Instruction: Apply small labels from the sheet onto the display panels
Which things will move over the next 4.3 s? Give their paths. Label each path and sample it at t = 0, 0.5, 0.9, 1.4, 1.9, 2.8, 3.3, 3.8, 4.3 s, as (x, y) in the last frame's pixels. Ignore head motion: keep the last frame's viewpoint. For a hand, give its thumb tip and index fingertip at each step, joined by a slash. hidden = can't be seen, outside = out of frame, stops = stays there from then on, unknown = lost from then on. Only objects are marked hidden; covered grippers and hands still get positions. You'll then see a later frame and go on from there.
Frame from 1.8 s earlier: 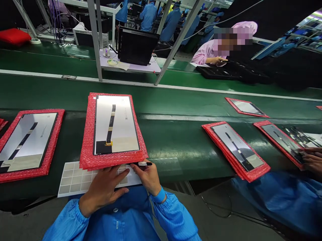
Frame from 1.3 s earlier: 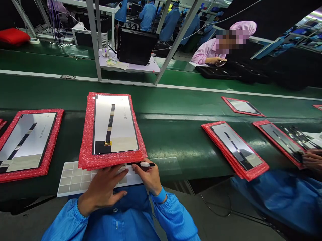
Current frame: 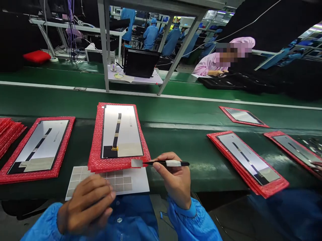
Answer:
black tweezers with white band: (169, 163) (143, 146) (140, 145) (140, 145) (140, 145) (139, 145) (138, 145) (138, 144) (143, 144)
small gray label: (136, 163) (117, 149) (115, 149) (115, 148) (115, 149) (116, 149) (116, 149) hidden hidden
left hand: (109, 202)/(118, 193) (99, 175)/(111, 155) (98, 172)/(110, 152) (99, 174)/(109, 155) (99, 171)/(110, 154) (101, 180)/(112, 156) (101, 178)/(113, 155) (112, 193)/(121, 155) (116, 190)/(125, 154)
right hand: (153, 162)/(156, 160) (130, 146)/(134, 146) (127, 146)/(132, 146) (127, 146)/(131, 145) (128, 146)/(131, 145) (128, 146)/(131, 145) (127, 146)/(130, 145) (127, 145)/(129, 146) (132, 142)/(133, 144)

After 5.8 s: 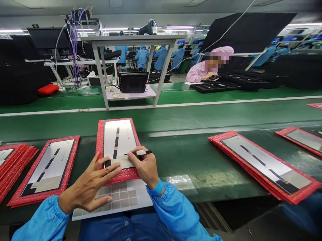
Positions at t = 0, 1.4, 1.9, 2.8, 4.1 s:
black tweezers with white band: (139, 153) (151, 158) (153, 145) (143, 135) hidden
left hand: (110, 196)/(120, 168) (102, 151)/(100, 159) (102, 151)/(99, 159) (101, 150)/(100, 159) (102, 142)/(99, 147)
right hand: (129, 152)/(131, 155) (138, 161)/(141, 163) (140, 148)/(139, 149) (133, 146)/(136, 144) unknown

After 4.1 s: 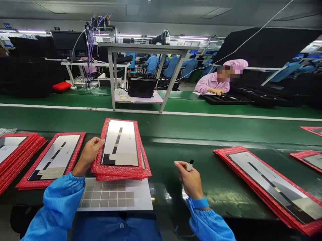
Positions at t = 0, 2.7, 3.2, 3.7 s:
display panel on red bubble wrap: (121, 143) hidden hidden (60, 153)

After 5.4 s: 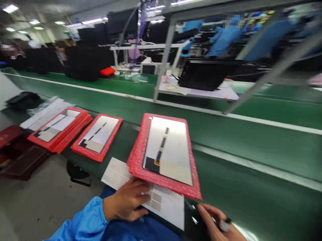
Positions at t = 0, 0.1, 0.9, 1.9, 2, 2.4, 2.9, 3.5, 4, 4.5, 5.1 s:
black tweezers with white band: hidden (222, 223) outside outside outside outside outside outside outside (201, 172) (186, 165)
small yellow translucent label: hidden hidden hidden hidden hidden hidden hidden hidden (212, 217) (165, 168) (158, 163)
left hand: (147, 212)/(150, 199) (144, 209)/(149, 198) (173, 240)/(194, 237) (172, 239)/(194, 235) (172, 239)/(194, 235) (172, 237)/(193, 234) (172, 237)/(194, 235) (171, 237)/(194, 235) outside (146, 176)/(154, 168) (145, 173)/(153, 167)

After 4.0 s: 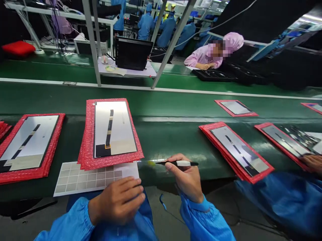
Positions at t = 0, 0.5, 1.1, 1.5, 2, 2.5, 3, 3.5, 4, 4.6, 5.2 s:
black tweezers with white band: (180, 163) (136, 138) (128, 137) (128, 138) (127, 138) (127, 138) (127, 138) (132, 136) (132, 136) (132, 135) (151, 171)
small yellow translucent label: (151, 163) (114, 148) (109, 146) stops
left hand: (135, 201)/(144, 195) (98, 164)/(103, 152) (95, 162)/(101, 152) (96, 162)/(101, 153) (96, 162)/(101, 153) (97, 162)/(102, 153) (101, 172)/(110, 151) (105, 177)/(115, 153) (94, 173)/(106, 152) (106, 177)/(116, 152) (112, 193)/(119, 182)
right hand: (164, 161)/(167, 162) (120, 140)/(129, 141) (113, 139)/(121, 140) (114, 139)/(122, 140) (115, 140)/(121, 140) (115, 140)/(121, 140) (115, 140)/(121, 141) (118, 135)/(125, 137) (119, 134)/(126, 137) (118, 135)/(125, 136) (141, 169)/(142, 169)

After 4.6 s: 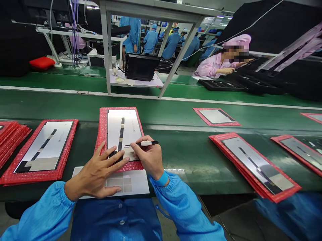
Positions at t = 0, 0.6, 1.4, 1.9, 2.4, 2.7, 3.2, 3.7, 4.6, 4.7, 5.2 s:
black tweezers with white band: (144, 143) (162, 180) (145, 179) (146, 180) (146, 182) (145, 182) (160, 186) (152, 150) (144, 148) stops
small gray label: hidden hidden hidden hidden hidden (128, 182) (132, 189) (125, 156) (120, 153) stops
left hand: (117, 184)/(128, 159) (122, 202)/(129, 190) (128, 209)/(135, 186) (125, 210)/(134, 186) (123, 211)/(133, 186) (123, 210)/(134, 185) (124, 206)/(132, 191) (112, 175)/(117, 162) (111, 171)/(116, 159) stops
right hand: (130, 142)/(137, 144) (151, 178)/(153, 178) (136, 179)/(137, 180) (136, 179)/(138, 180) (137, 182)/(138, 182) (136, 182)/(137, 182) (145, 186)/(148, 186) (137, 151)/(143, 151) (131, 149)/(135, 148) stops

